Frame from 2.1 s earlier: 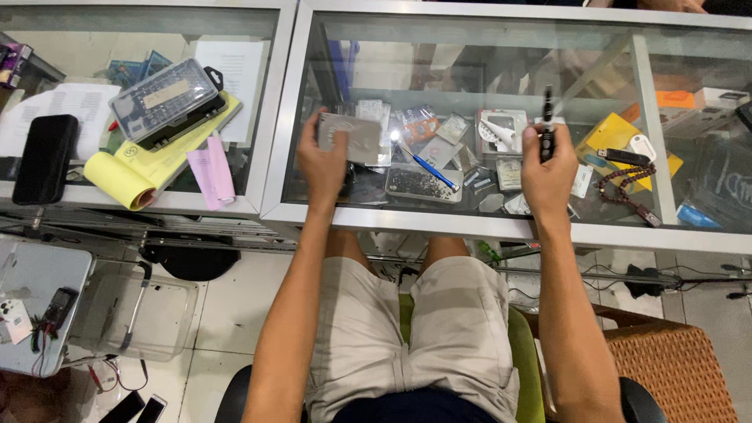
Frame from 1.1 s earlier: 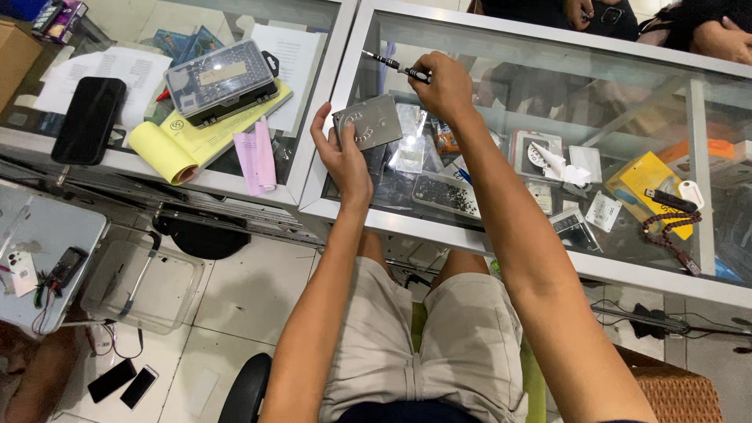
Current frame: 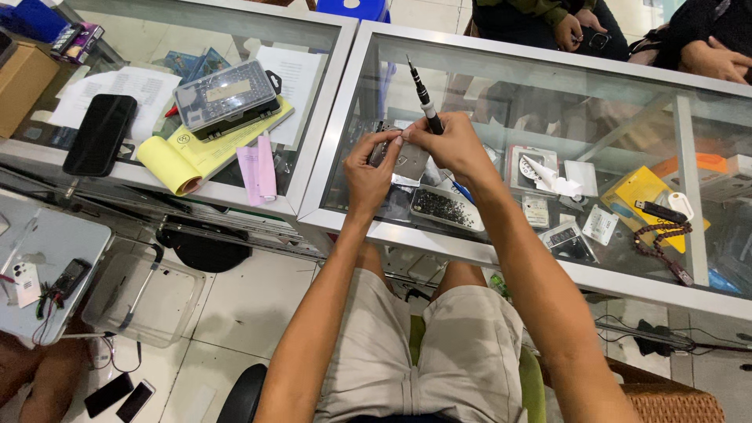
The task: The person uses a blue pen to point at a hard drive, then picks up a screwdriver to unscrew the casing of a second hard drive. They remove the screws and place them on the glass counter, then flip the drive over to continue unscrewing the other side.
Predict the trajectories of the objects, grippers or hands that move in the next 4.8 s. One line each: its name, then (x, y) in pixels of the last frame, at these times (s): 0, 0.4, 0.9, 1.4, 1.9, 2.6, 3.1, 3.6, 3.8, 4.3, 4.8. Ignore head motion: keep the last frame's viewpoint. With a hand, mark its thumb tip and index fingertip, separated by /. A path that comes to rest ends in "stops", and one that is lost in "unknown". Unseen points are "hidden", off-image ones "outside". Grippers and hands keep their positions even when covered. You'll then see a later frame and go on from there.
silver hard drive: (405, 156) (411, 157) (418, 161) (415, 161) (410, 167) (407, 166) (405, 163) (408, 157) (410, 151) (398, 152) (386, 154)
black and silver screwdriver: (427, 103) (462, 126) (459, 139) (456, 138) (456, 151) (449, 163) (446, 159) (448, 156) (472, 154) (476, 178) (441, 170)
left hand: (403, 136)/(403, 134) (404, 139)/(403, 136) (409, 143)/(408, 139) (407, 144)/(407, 141) (408, 149)/(405, 143) (403, 152)/(404, 140) (397, 155)/(402, 135) (401, 149)/(394, 132) (402, 149)/(374, 116) (400, 141)/(388, 131) (402, 138)/(396, 136)
right hand: (408, 133)/(410, 137) (474, 120)/(471, 123) (464, 137)/(469, 134) (464, 137)/(471, 134) (473, 158)/(470, 146) (467, 170)/(466, 165) (461, 167)/(463, 160) (466, 164)/(465, 155) (493, 169)/(491, 159) (489, 197)/(495, 186) (458, 187)/(462, 180)

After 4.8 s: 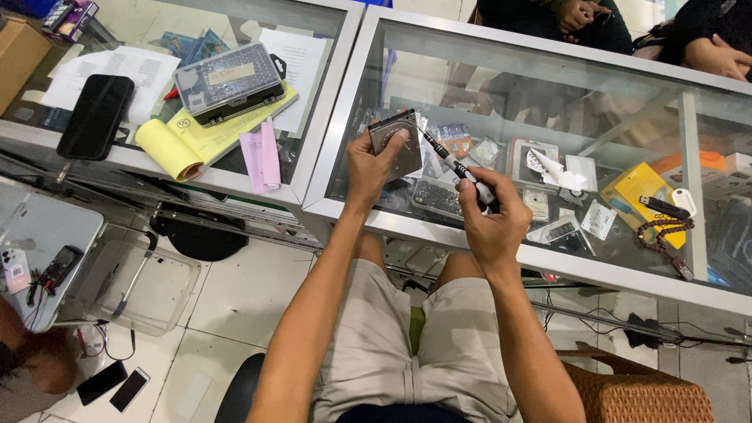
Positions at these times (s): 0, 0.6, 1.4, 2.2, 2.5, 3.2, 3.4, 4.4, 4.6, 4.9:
black and silver screwdriver: (452, 162) (452, 162) (453, 156) (454, 157) (452, 156) (476, 147) (481, 123) (406, 111) (407, 116) (407, 123)
right hand: (469, 180)/(473, 172) (467, 177)/(471, 170) (459, 177)/(477, 165) (457, 172)/(472, 162) (453, 175)/(470, 161) (479, 160)/(486, 153) (475, 143)/(462, 142) (417, 130)/(429, 124) stops

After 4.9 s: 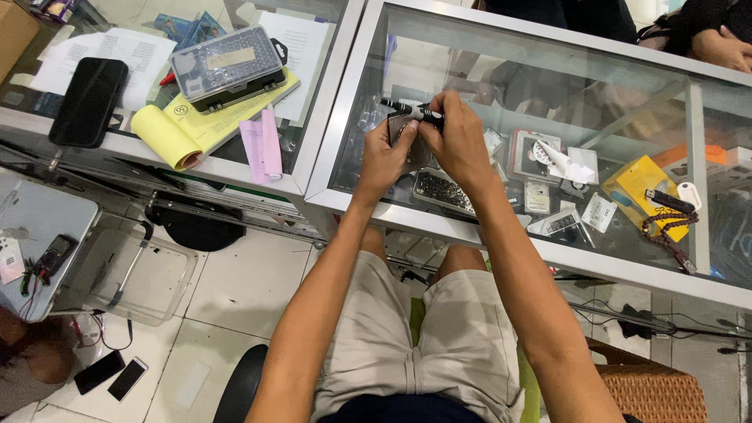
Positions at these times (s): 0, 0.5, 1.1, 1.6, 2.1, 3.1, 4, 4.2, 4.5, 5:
black and silver screwdriver: (415, 112) (409, 116) (412, 131) (477, 113) (471, 141) (467, 141) (475, 124) (475, 123) (472, 128) (473, 129)
left hand: (415, 121)/(419, 126) (414, 125)/(419, 133) (413, 130)/(421, 141) (416, 118)/(414, 122) (417, 125)/(415, 127) (418, 126)/(416, 128) (420, 127)/(415, 144) (424, 125)/(419, 137) stops
right hand: (423, 124)/(436, 111) (426, 125)/(434, 111) (429, 124)/(437, 116) (495, 133)/(489, 122) (491, 151)/(498, 146) (491, 150)/(494, 146) (482, 122)/(493, 111) (474, 132)/(499, 114) (486, 125)/(498, 125) (492, 132)/(499, 128)

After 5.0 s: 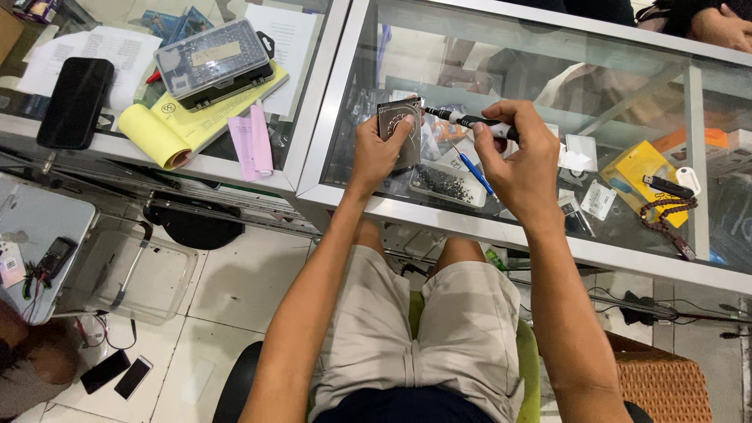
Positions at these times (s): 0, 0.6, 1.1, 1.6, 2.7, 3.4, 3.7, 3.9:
black and silver screwdriver: (462, 119) (467, 113) (490, 94) (465, 93) (452, 80) (439, 88) (445, 91) (460, 107)
left hand: (412, 121)/(409, 127) (409, 120)/(407, 126) (418, 116)/(418, 115) (416, 119)/(420, 93) (424, 125)/(430, 98) (419, 119)/(425, 105) (418, 119)/(422, 114) (411, 115)/(416, 114)
right hand: (481, 121)/(488, 116) (490, 120)/(494, 115) (486, 118)/(465, 113) (431, 113)/(433, 113) (438, 108)/(436, 112) (432, 117)/(429, 120) (430, 121)/(430, 119) (461, 123)/(455, 118)

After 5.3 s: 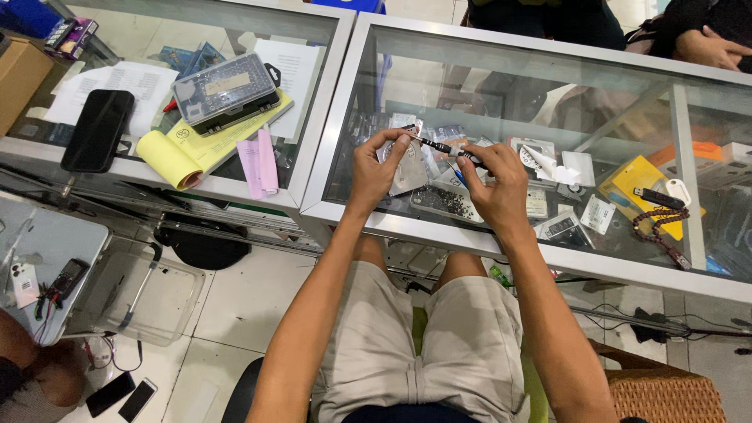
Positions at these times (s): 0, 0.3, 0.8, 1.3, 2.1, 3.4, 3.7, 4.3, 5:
silver hard drive: (405, 161) (407, 161) (406, 163) (407, 165) (410, 166) (408, 167) (408, 168) (408, 167) (397, 146)
black and silver screwdriver: (454, 152) (455, 153) (468, 146) (467, 157) (470, 159) (473, 158) (466, 165) (459, 165) (466, 181)
left hand: (410, 136)/(413, 135) (408, 136)/(413, 135) (415, 142)/(420, 140) (415, 143)/(419, 142) (417, 144)/(420, 141) (421, 148)/(424, 143) (416, 145)/(421, 142) (421, 150)/(423, 140) (404, 140)/(397, 125)
right hand: (460, 155)/(463, 149) (462, 158)/(464, 150) (479, 150)/(480, 139) (486, 160)/(487, 155) (489, 159)/(491, 156) (492, 156)/(490, 152) (478, 174)/(485, 162) (470, 172)/(476, 164) (475, 192)/(481, 187)

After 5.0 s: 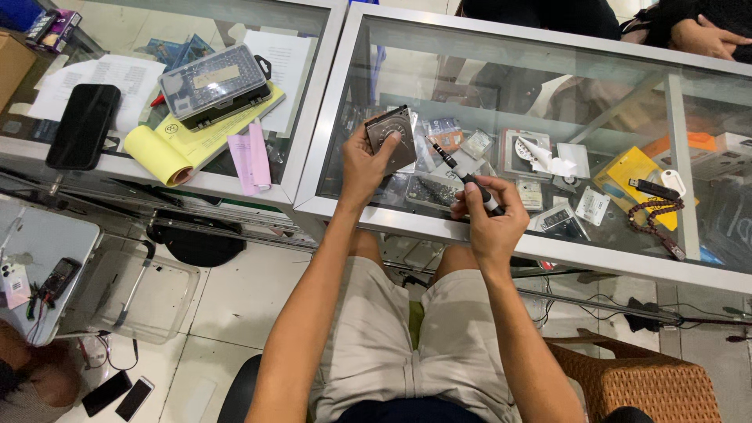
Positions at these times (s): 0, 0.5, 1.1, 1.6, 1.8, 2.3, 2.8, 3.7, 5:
black and silver screwdriver: (462, 174) (453, 174) (451, 175) (448, 173) stops
right hand: (471, 184)/(477, 180) (460, 184)/(467, 179) (456, 186)/(466, 179) (458, 183)/(461, 187) (452, 189)/(465, 186) (457, 183)/(460, 193) (443, 190)/(465, 177) (453, 185)/(462, 187) (451, 182)/(453, 188)

